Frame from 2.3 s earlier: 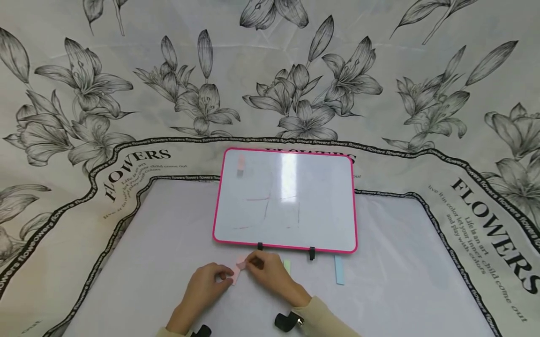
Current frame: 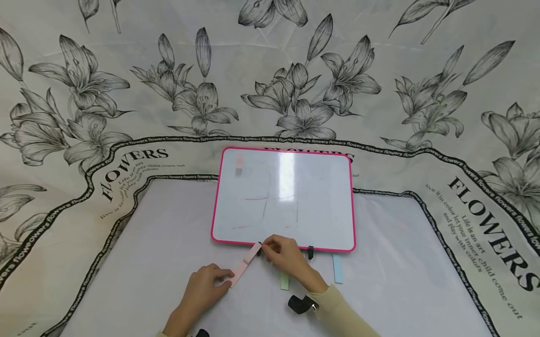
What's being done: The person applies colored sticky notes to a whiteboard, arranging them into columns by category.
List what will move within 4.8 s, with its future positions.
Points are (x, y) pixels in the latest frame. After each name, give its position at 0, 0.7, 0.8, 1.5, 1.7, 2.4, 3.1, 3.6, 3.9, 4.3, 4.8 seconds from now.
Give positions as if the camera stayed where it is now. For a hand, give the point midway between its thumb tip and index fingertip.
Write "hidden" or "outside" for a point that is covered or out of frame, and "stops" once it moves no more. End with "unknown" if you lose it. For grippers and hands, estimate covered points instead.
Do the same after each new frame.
pink sticky note: (252, 253) (251, 256) (251, 257) (249, 258) (249, 256) (248, 211) (243, 177) hidden hidden hidden (238, 180)
right hand: (271, 247) (266, 255) (265, 257) (259, 254) (260, 248) (261, 208) (255, 176) (250, 173) (249, 172) (247, 175) (246, 184)

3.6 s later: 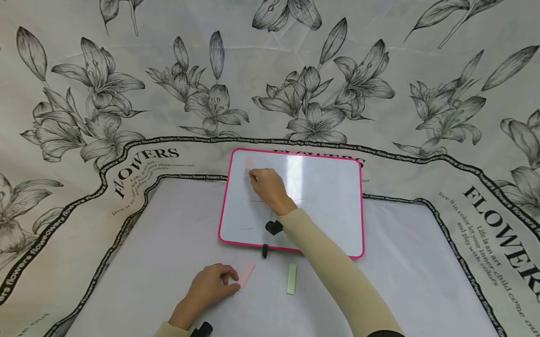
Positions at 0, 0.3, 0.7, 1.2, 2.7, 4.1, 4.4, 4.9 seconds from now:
right hand: (259, 175) (258, 174) (256, 177) (254, 186) (254, 184) (254, 184) (254, 189) (254, 195)

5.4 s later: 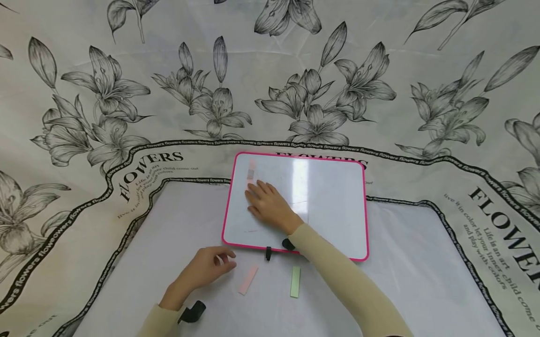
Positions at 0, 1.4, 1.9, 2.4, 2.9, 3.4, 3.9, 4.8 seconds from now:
left hand: (244, 260) (250, 187) (255, 182) (251, 182) (255, 184) (257, 189) (255, 190) (255, 195)

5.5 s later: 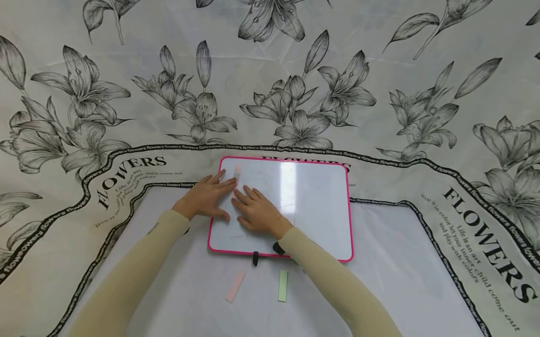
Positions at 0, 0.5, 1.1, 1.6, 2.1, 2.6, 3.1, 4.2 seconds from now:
left hand: (243, 201) (246, 200) (244, 198) (243, 198) (242, 200) (231, 216) (234, 257) (214, 286)
right hand: (244, 209) (244, 209) (244, 208) (244, 209) (243, 209) (252, 214) (273, 244) (235, 292)

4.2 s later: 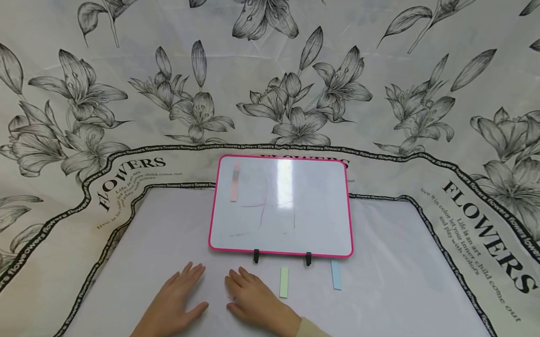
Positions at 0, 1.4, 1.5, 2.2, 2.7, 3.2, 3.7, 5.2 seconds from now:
left hand: (215, 284) (220, 285) (220, 285) (224, 287) (236, 297) (244, 299) (248, 307) (247, 309)
right hand: (236, 290) (238, 287) (240, 287) (246, 285) (250, 280) (249, 282) (250, 285) (254, 278)

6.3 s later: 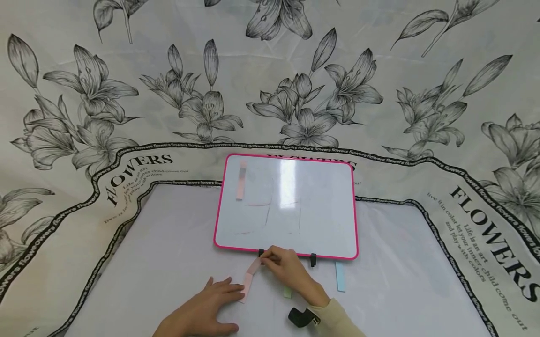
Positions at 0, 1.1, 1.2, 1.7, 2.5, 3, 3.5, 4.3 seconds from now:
pink sticky note: (255, 265) (262, 240) (260, 238) (254, 231) (239, 203) (239, 204) stops
left hand: (251, 309) (252, 309) (252, 308) (250, 302) (245, 298) stops
right hand: (270, 259) (275, 236) (274, 235) (264, 226) (247, 207) (246, 210) (245, 216) (248, 212)

